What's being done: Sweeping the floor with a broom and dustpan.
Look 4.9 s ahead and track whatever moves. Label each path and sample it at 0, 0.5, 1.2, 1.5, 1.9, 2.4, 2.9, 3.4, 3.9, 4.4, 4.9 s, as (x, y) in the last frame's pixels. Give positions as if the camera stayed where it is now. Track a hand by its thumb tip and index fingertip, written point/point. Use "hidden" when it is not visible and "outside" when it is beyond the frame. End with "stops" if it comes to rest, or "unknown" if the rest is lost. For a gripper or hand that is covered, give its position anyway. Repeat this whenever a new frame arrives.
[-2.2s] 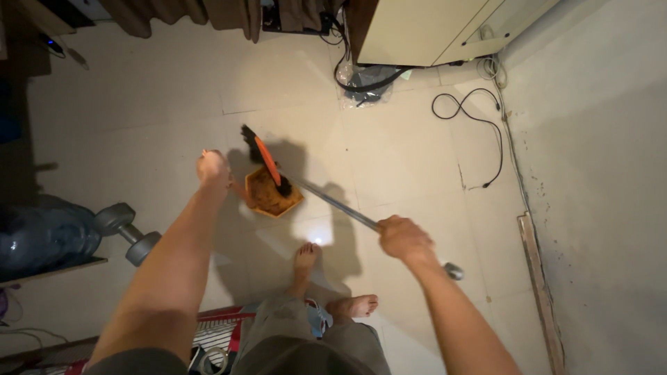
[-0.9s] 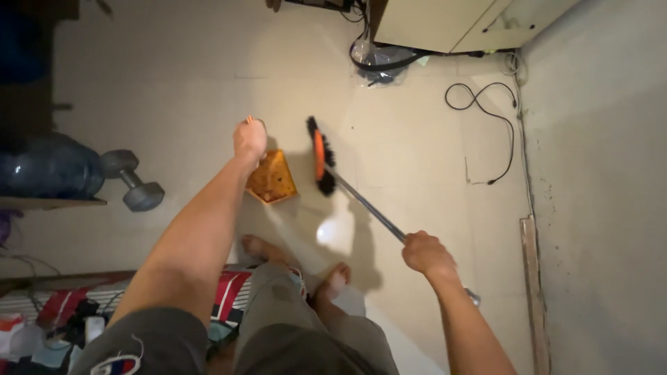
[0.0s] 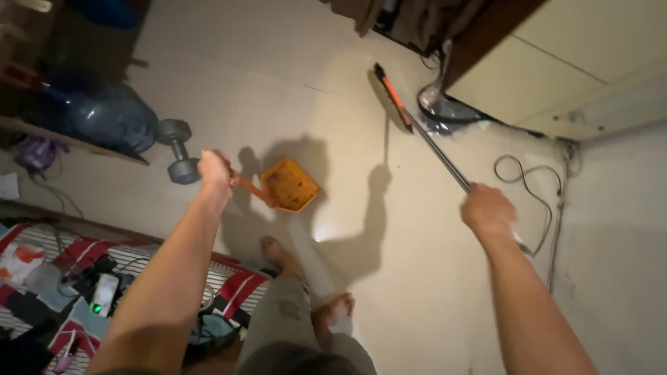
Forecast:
orange and black broom with metal handle: (397, 102) (278, 122) (298, 78) (287, 135) (293, 189) (265, 149) (315, 253) (412, 218) (585, 244) (612, 246) outside
orange long-handled dustpan: (288, 186) (250, 166) (268, 181) (288, 208) (291, 212) (303, 231) (314, 252) (356, 266) (465, 261) (557, 272) (546, 311)
left hand: (205, 151)/(223, 160) (195, 152)/(206, 156) (206, 194)/(226, 195) (230, 221)/(246, 218) (226, 243)/(239, 237) (251, 268)/(266, 258) (254, 273)/(264, 264) (320, 269)/(329, 268) (415, 251)/(424, 253) (499, 254)/(510, 255) (502, 287)/(506, 288)
right hand: (476, 198)/(472, 196) (360, 171)/(365, 178) (392, 120)/(394, 122) (382, 131)/(384, 134) (396, 97)/(388, 103) (355, 126)/(359, 129) (420, 167)/(419, 168) (601, 249)/(584, 237) outside outside outside

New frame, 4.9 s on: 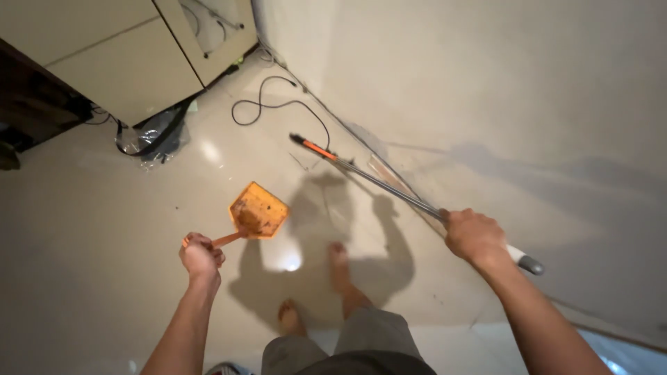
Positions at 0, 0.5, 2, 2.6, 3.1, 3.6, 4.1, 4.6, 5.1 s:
orange and black broom with metal handle: (323, 153) (328, 201) (430, 299) outside outside outside outside outside outside
orange long-handled dustpan: (257, 213) (294, 268) outside outside outside outside outside outside outside
left hand: (203, 243)/(201, 242) (202, 341)/(201, 343) outside outside outside outside outside outside outside
right hand: (456, 227)/(439, 213) (417, 261)/(410, 254) outside/(485, 359) outside outside outside outside outside outside

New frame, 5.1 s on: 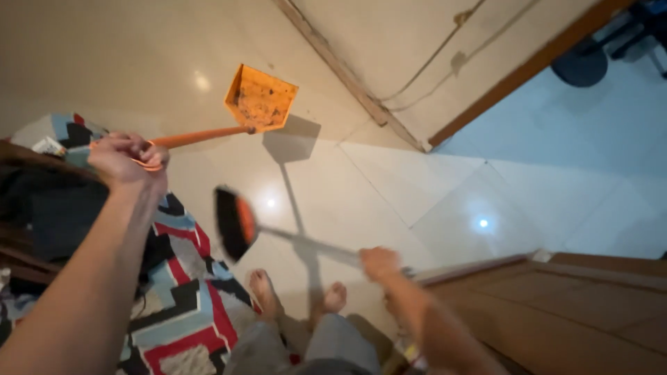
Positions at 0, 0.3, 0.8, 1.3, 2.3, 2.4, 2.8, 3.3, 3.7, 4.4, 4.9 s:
orange and black broom with metal handle: (245, 223) (362, 191) (483, 199) (373, 160) (526, 158) (562, 148) (650, 118) (650, 72) (657, 83) outside outside
orange long-handled dustpan: (260, 101) (277, 130) (278, 155) (258, 126) (441, 130) (469, 136) (555, 141) (614, 125) (645, 107) outside outside
left hand: (126, 139)/(123, 143) (140, 159)/(137, 164) (160, 168)/(154, 170) (170, 111)/(168, 116) (383, 112)/(382, 111) (411, 118)/(409, 116) (507, 121)/(506, 117) (565, 107)/(564, 98) (589, 95)/(588, 88) outside outside
right hand: (367, 260)/(367, 258) (498, 256)/(496, 253) (571, 240)/(575, 247) (516, 165)/(529, 169) outside outside outside outside outside outside outside

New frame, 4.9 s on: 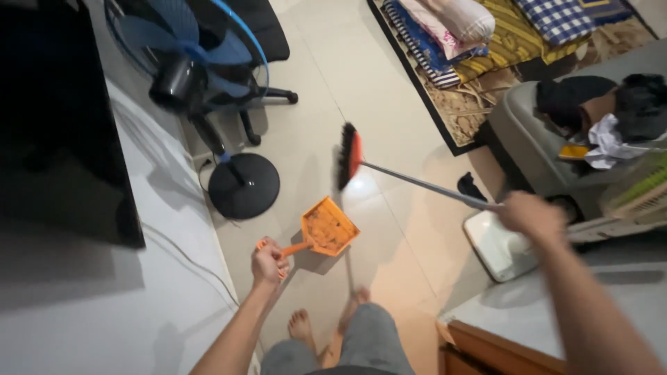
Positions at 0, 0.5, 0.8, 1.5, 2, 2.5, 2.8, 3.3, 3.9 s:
orange and black broom with metal handle: (354, 157) (312, 108) (381, 80) (424, 220) (489, 191) (415, 150) (409, 112) (425, 114) (390, 65)
orange long-handled dustpan: (328, 228) (338, 161) (356, 138) (387, 119) (383, 120) (381, 127) (376, 129) (360, 115) (352, 112)
left hand: (276, 249)/(272, 251) (270, 185)/(264, 181) (286, 149)/(281, 145) (362, 107)/(362, 104) (387, 101)/(387, 104) (398, 104)/(395, 111) (399, 100)/(395, 107) (363, 90)/(362, 94) (347, 76)/(347, 82)
right hand: (490, 208)/(508, 213) (382, 156)/(379, 161) (427, 160)/(422, 158) (390, 345)/(393, 341) (472, 309)/(458, 324) (399, 226)/(394, 234) (405, 212)/(400, 220) (412, 191)/(407, 200) (424, 153)/(425, 163)

